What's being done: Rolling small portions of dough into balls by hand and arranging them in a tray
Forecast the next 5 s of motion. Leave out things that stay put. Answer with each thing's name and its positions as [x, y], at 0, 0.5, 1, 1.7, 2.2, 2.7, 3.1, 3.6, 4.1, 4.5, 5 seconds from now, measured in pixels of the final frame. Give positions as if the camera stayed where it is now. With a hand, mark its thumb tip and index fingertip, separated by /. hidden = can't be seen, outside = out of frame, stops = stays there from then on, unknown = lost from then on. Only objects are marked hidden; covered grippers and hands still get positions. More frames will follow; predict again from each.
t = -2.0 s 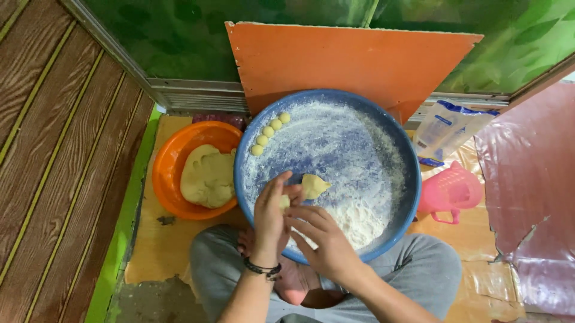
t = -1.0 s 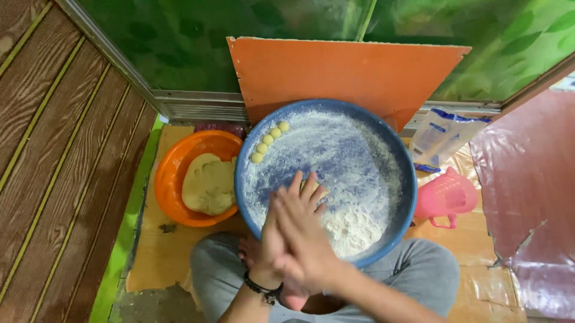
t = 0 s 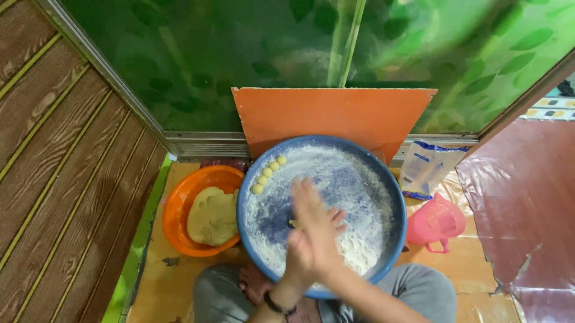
left hand: [308, 230]/[325, 218] [286, 218]/[304, 195] [289, 219]/[310, 201] [290, 240]/[327, 225] [315, 253]/[321, 227] [293, 233]/[307, 208] [296, 245]/[313, 222] [298, 232]/[307, 230] [293, 214]/[313, 216] [294, 208]/[309, 198] [313, 230]/[309, 203]
right hand: [289, 231]/[294, 189] [294, 231]/[297, 193] [291, 244]/[297, 203] [289, 246]/[291, 205] [297, 229]/[305, 192] [276, 266]/[274, 226] [293, 231]/[298, 195] [294, 231]/[296, 198] [289, 252]/[281, 221] [307, 223]/[312, 196] [321, 221]/[317, 206]

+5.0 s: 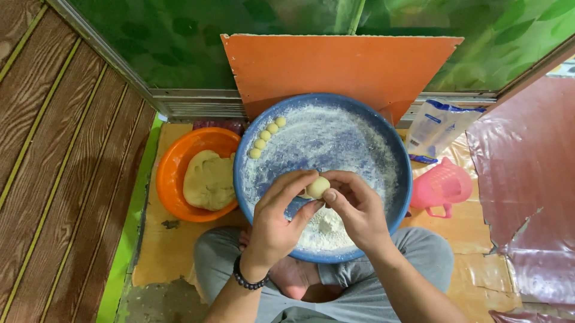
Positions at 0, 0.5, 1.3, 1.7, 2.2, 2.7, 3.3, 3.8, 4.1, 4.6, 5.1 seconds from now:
small pale yellow dough ball: [318, 188] [317, 190] [314, 192] [314, 196] [288, 200] [288, 196] [294, 194] [305, 203] [302, 200] [302, 210] [303, 204]
left hand: [320, 206]/[316, 176] [318, 204]/[316, 179] [321, 207]/[314, 179] [321, 207]/[317, 185] [271, 161]/[299, 142] [283, 170]/[284, 138] [275, 163]/[302, 146] [275, 170]/[308, 141] [290, 170]/[314, 146] [285, 157]/[340, 161] [296, 155]/[345, 165]
right hand: [328, 195]/[323, 178] [330, 194]/[321, 181] [330, 195]/[312, 191] [326, 198]/[307, 188] [293, 210]/[286, 181] [298, 233]/[293, 184] [304, 212]/[307, 177] [302, 222]/[300, 190] [301, 221]/[302, 188] [310, 231]/[303, 191] [321, 229]/[312, 186]

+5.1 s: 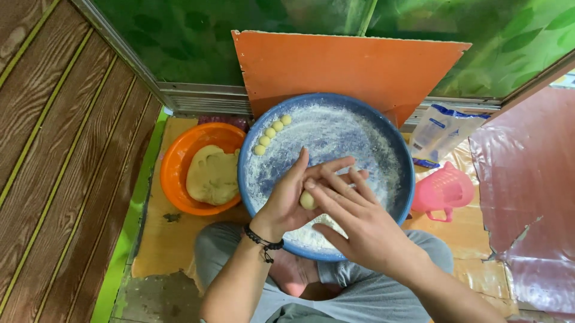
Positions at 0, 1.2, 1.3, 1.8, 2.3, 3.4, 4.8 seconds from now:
left hand: [303, 151]/[351, 163] [270, 158]/[312, 135] [273, 157]/[318, 137] [284, 154]/[325, 136] [292, 142]/[340, 140] [289, 155]/[314, 144] [289, 152]/[316, 143]
right hand: [325, 224]/[319, 181] [310, 212]/[313, 166] [306, 225]/[300, 181] [306, 207]/[303, 184] [302, 204]/[303, 174] [299, 184]/[298, 157] [302, 192]/[296, 176]

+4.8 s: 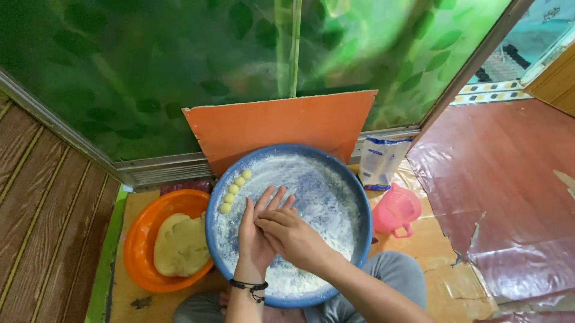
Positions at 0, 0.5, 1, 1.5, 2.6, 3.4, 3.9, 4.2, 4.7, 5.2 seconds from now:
left hand: [248, 200]/[273, 186] [258, 196]/[280, 184] [256, 193]/[282, 176] [258, 186]/[293, 175] [262, 199]/[288, 186] [255, 206]/[279, 189] [248, 202]/[279, 184] [253, 204]/[283, 188] [259, 204]/[288, 190] [265, 205]/[287, 189]
right hand: [265, 235]/[258, 221] [278, 230]/[272, 204] [276, 230]/[276, 206] [283, 234]/[275, 200] [280, 245]/[276, 220] [273, 240]/[268, 220] [272, 246]/[269, 216] [275, 245]/[265, 228] [270, 252]/[261, 222] [275, 237]/[271, 218]

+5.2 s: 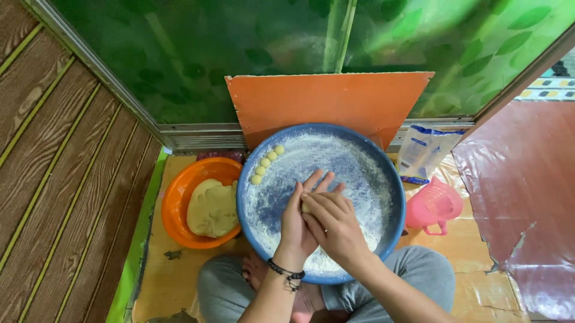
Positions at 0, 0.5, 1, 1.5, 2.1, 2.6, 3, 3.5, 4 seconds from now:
left hand: [297, 183]/[320, 169] [290, 178]/[320, 168] [288, 180]/[319, 168] [286, 184]/[319, 175] [295, 190]/[324, 179] [292, 190]/[313, 177] [286, 190]/[321, 181] [296, 190]/[317, 178] [297, 189]/[318, 177]
right hand: [305, 216]/[303, 197] [300, 215]/[298, 198] [301, 224]/[293, 200] [303, 227]/[298, 200] [311, 221]/[308, 195] [300, 225]/[298, 205] [305, 237]/[296, 215] [311, 225]/[309, 195] [306, 223]/[303, 199]

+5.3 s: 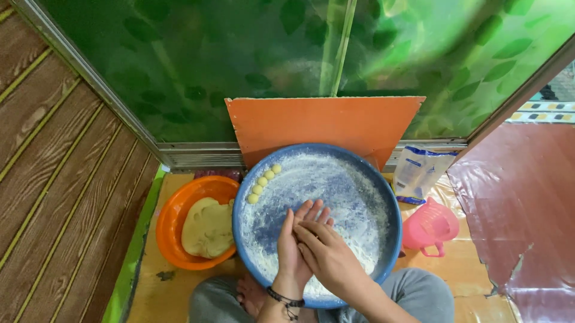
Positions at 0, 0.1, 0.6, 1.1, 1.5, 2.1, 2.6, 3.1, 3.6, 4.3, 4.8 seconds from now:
right hand: [302, 249]/[296, 230] [307, 245]/[299, 223] [299, 240]/[299, 226] [297, 250]/[289, 228] [298, 247]/[295, 217] [295, 249]/[294, 218] [296, 247]/[292, 228] [296, 257]/[289, 229] [293, 250]/[289, 223] [293, 257]/[288, 235] [294, 255]/[289, 236]

